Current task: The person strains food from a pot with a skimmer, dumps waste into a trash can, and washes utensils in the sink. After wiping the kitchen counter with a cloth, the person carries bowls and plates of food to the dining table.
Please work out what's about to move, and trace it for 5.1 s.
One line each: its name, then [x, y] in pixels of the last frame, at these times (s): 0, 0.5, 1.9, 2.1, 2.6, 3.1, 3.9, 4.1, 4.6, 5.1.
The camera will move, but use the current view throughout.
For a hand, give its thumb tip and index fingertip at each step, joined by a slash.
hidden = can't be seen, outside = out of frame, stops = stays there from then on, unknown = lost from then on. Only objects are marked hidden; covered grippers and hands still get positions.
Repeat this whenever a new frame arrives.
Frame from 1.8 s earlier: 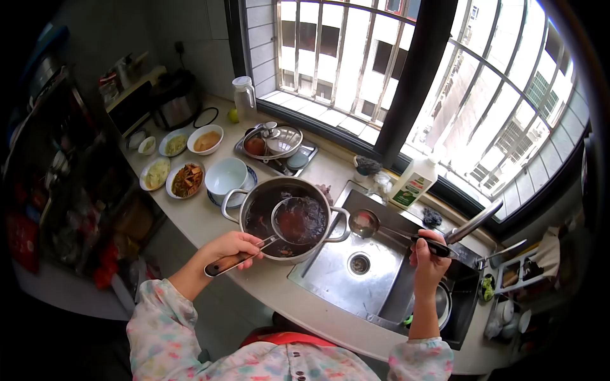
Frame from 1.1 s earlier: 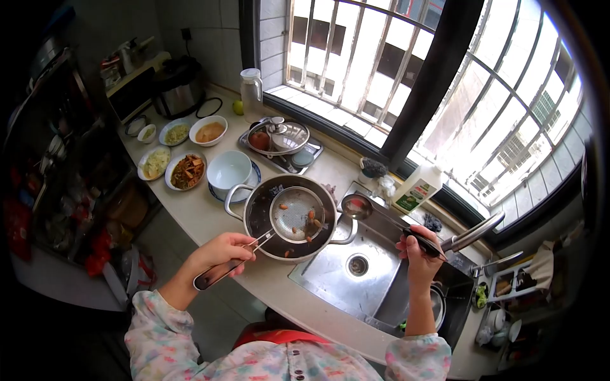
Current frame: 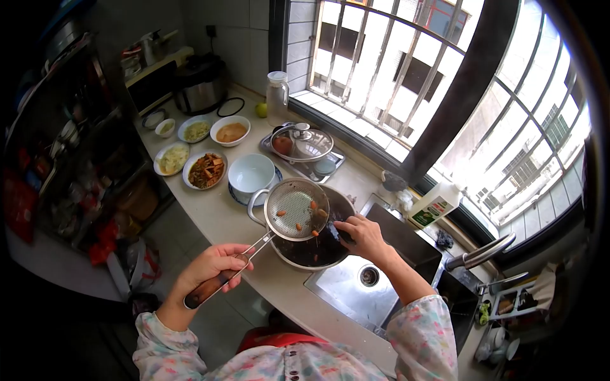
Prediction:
mesh skimmer with wooden handle: [273, 232] [275, 229] [282, 228] [276, 234] [286, 245] [290, 247] [288, 244] [285, 235] [285, 228] [280, 233]
steel ladle with black handle: [333, 227] [339, 236] [360, 233] [376, 232] [350, 239] [339, 253] [372, 226] [371, 229] [364, 236] [353, 239]
left hand: [241, 264]/[252, 252] [245, 260]/[257, 250] [251, 259]/[262, 248] [251, 264]/[259, 254] [265, 274]/[273, 263] [268, 274]/[276, 265] [261, 273]/[271, 263] [254, 266]/[267, 256] [253, 257]/[267, 247] [250, 263]/[263, 252]
right hand: [343, 236]/[340, 225] [344, 239]/[345, 235] [385, 231]/[382, 231] [401, 225]/[399, 227] [364, 270]/[360, 262] [355, 288]/[353, 278] [381, 258]/[387, 249] [385, 252]/[389, 241] [372, 272]/[381, 261] [362, 270]/[369, 260]

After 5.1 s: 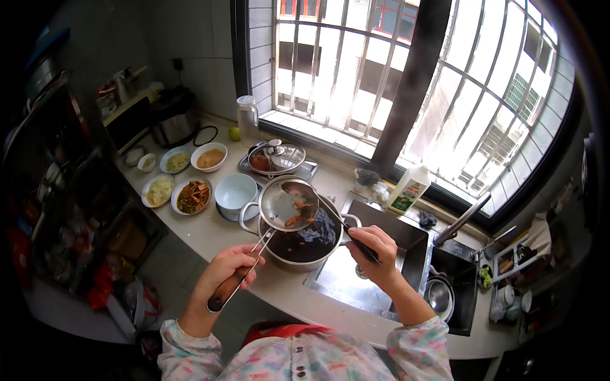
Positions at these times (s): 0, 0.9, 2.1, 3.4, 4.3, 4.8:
mesh skimmer with wooden handle: [273, 229] [275, 251] [121, 362] [136, 352] [131, 376] [170, 316]
steel ladle with black handle: [335, 218] [321, 219] [124, 349] [142, 345] [125, 342] [179, 326]
left hand: [252, 260]/[261, 250] [277, 278]/[281, 267] [135, 372]/[127, 368] [149, 360]/[141, 356] [124, 363]/[123, 357] [168, 354]/[170, 341]
right hand: [350, 244]/[353, 231] [354, 245]/[353, 233] [132, 346]/[128, 343] [148, 347]/[145, 343] [124, 340]/[126, 340] [186, 358]/[185, 345]

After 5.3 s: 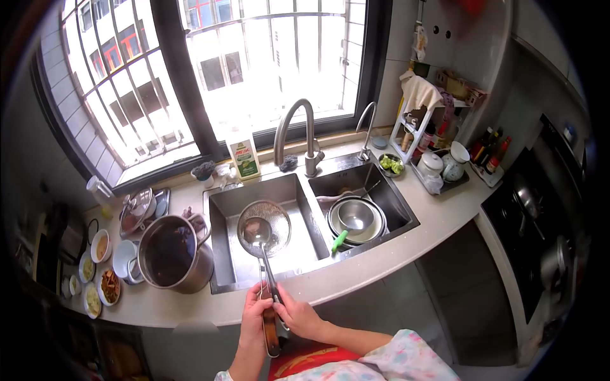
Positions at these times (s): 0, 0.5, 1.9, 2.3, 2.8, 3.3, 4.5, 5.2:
mesh skimmer with wooden handle: [263, 258] [271, 226] [265, 226] [275, 227] [277, 236] [283, 233] [280, 213] [262, 229]
steel ladle with black handle: [267, 267] [271, 199] [261, 203] [251, 176] [253, 202] [268, 197] [286, 167] [353, 186]
left hand: [268, 301]/[263, 283] [274, 249]/[269, 240] [280, 248]/[267, 233] [269, 257]/[272, 236] [274, 249]/[273, 242] [286, 241]/[283, 239] [287, 213]/[286, 212] [263, 258]/[259, 245]
right hand: [275, 306]/[280, 282] [311, 186]/[312, 183] [277, 227]/[273, 223] [273, 215]/[277, 220] [288, 216]/[289, 208] [289, 236]/[290, 239] [319, 233]/[319, 220] [371, 233]/[371, 222]

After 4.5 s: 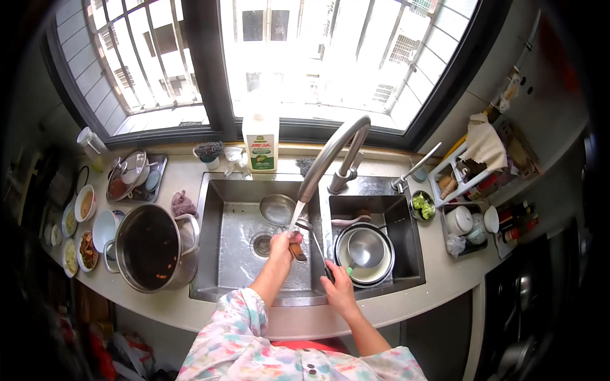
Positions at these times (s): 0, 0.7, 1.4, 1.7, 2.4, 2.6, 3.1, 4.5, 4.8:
mesh skimmer with wooden handle: [286, 226] [259, 252] [234, 288] [278, 259] [359, 257] [373, 258] [371, 264] stops
steel ladle with black handle: [317, 248] [388, 266] [415, 265] [433, 266] [433, 266] hidden hidden hidden hidden
left hand: [295, 234]/[294, 232] [253, 292]/[253, 276] [231, 321]/[234, 305] [274, 305]/[274, 282] [366, 279]/[364, 272] [359, 271]/[357, 264] [292, 224]/[293, 227] [280, 263]/[279, 250] [238, 308]/[237, 294]
right hand: [324, 279]/[329, 263] [377, 285]/[381, 272] [386, 287]/[391, 274] [397, 292]/[401, 283] [365, 286]/[372, 267] [373, 288]/[378, 275] [298, 223]/[289, 221] [342, 214]/[342, 206] [271, 271]/[269, 264]

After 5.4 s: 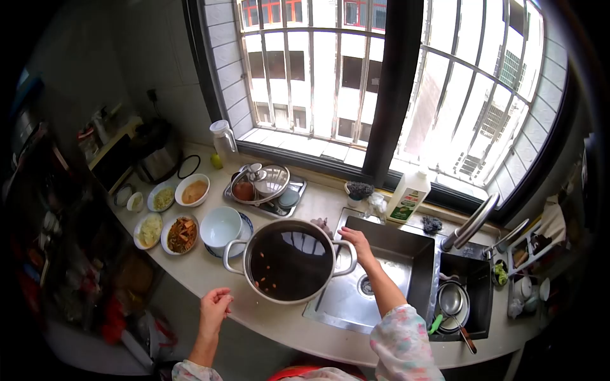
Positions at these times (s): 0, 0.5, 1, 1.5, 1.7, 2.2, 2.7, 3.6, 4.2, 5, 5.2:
steel two-handled stockpot: [290, 261] [290, 261] [291, 260] [306, 231] [315, 220] [322, 208] stops
glass pot lid: [260, 183] [260, 183] [260, 183] [260, 183] [260, 183] [260, 183] [260, 183] [255, 180] [316, 194] [317, 199] [319, 199]
purple cloth: [322, 227] [351, 237] [351, 256] [361, 222] [367, 213] [373, 207] [371, 202] [264, 248] [301, 296] [283, 255] [278, 283]
left hand: [230, 296]/[229, 288] [233, 241]/[234, 239] [235, 237]/[232, 238] [252, 213]/[250, 213] [263, 204]/[261, 204] [276, 187]/[274, 188] [273, 185]/[270, 187] [250, 167]/[248, 158] [317, 185]/[322, 172] [318, 206]/[317, 189] [281, 298]/[281, 285]
right hand: [341, 243]/[339, 233] [354, 238]/[353, 234] [356, 253]/[357, 245] [365, 220]/[365, 213] [372, 209]/[371, 202] [377, 203]/[378, 198] [376, 199]/[376, 195] [272, 261]/[270, 247] [309, 310]/[308, 301] [284, 283]/[284, 267] [286, 309]/[280, 295]

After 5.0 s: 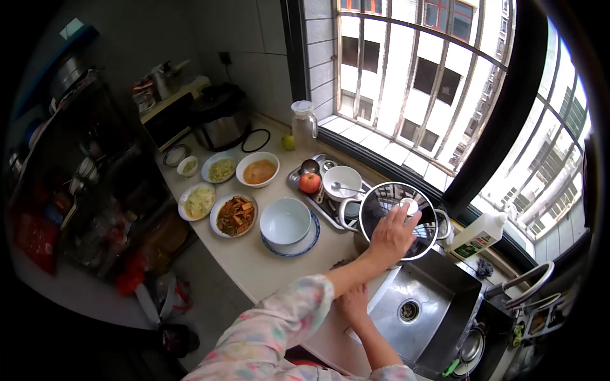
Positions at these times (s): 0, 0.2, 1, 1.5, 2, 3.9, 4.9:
purple cloth: [343, 266] [332, 295] [336, 344] [342, 337] [453, 354] hidden hidden
left hand: [409, 234]/[413, 217] [332, 313]/[337, 300] [321, 358]/[330, 352] [330, 350]/[335, 343] [443, 361]/[447, 356] [124, 313]/[125, 314] unknown
right hand: [337, 296]/[342, 280] [331, 324]/[330, 310] [336, 364]/[339, 353] [344, 353]/[353, 342] [462, 353]/[466, 346] [94, 178]/[99, 164] unknown

